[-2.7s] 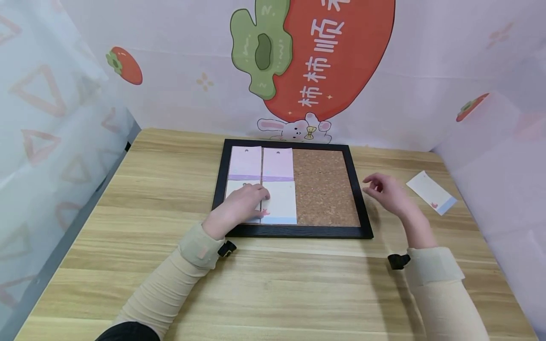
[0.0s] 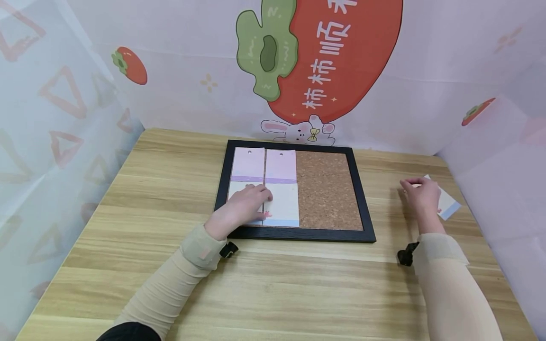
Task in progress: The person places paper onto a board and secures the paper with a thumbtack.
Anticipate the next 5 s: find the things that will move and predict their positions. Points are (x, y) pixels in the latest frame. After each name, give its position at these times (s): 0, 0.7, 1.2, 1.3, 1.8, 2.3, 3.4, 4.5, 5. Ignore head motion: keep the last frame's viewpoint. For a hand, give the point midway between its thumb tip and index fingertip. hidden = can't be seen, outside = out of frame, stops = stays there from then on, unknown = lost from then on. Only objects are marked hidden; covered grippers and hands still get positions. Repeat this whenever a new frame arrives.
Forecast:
small metal thumbtack: (401, 182) (368, 173) (366, 175) (365, 175) (363, 175) (355, 183) (342, 185) (329, 190) (323, 191)
right hand: (400, 182) (369, 171) (364, 171) (363, 172) (361, 176) (354, 182) (340, 181) (327, 187) (320, 189)

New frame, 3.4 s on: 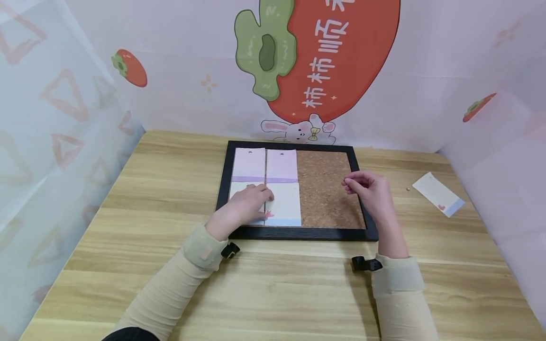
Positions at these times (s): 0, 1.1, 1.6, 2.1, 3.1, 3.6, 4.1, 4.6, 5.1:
small metal thumbtack: (344, 182) (330, 188) (325, 189) (309, 189) (283, 188) stops
right hand: (341, 179) (328, 185) (322, 188) (306, 188) (279, 186) stops

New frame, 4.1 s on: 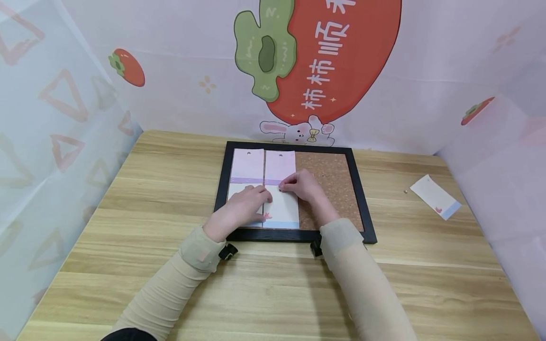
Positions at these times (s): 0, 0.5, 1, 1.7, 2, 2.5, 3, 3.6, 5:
right hand: (277, 187) (275, 187) (277, 187) (277, 187) (277, 187) (278, 187) (278, 187) (278, 187) (298, 182)

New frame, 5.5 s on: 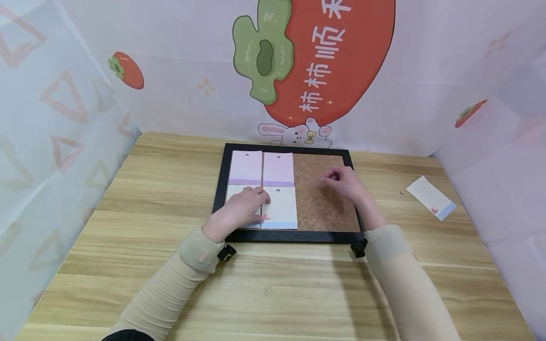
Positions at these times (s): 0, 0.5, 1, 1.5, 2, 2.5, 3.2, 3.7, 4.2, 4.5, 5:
white note paper with blue border: (432, 197) (432, 197) (432, 197) (430, 193) (427, 194) (426, 193) (427, 192) (429, 189) (429, 179) (416, 175) (384, 172)
right hand: (320, 181) (363, 175) (405, 175) (428, 188) (425, 193) (426, 192) (429, 193) (443, 186) (443, 177) (427, 174) (392, 174)

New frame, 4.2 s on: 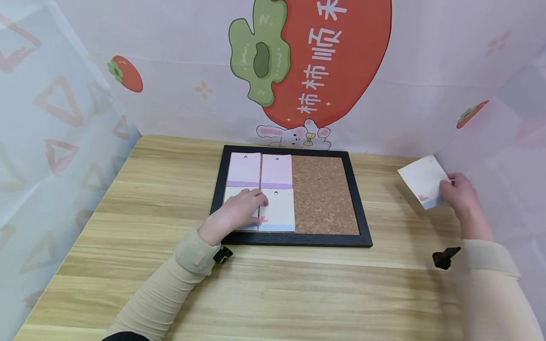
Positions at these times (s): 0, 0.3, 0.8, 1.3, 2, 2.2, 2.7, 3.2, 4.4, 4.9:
white note paper with blue border: (426, 182) (412, 178) (379, 175) (356, 180) (329, 195) (324, 199) (317, 203) (313, 206) stops
right hand: (443, 179) (427, 176) (391, 176) (368, 184) (339, 195) (334, 196) (327, 199) (323, 202) stops

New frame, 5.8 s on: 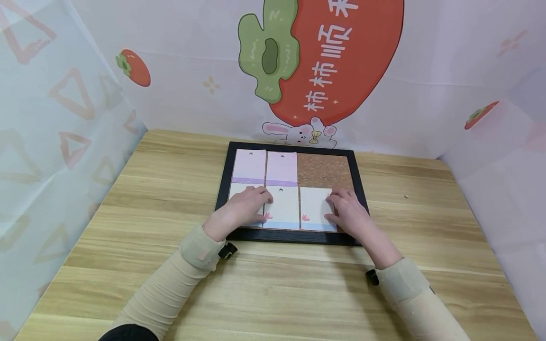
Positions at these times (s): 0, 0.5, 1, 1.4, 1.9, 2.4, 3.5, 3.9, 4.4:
left hand: (266, 213) (276, 213) (303, 216) stops
right hand: (324, 209) (324, 209) (324, 209) (324, 209) (325, 211) (327, 212) (381, 190) (398, 193) (405, 194)

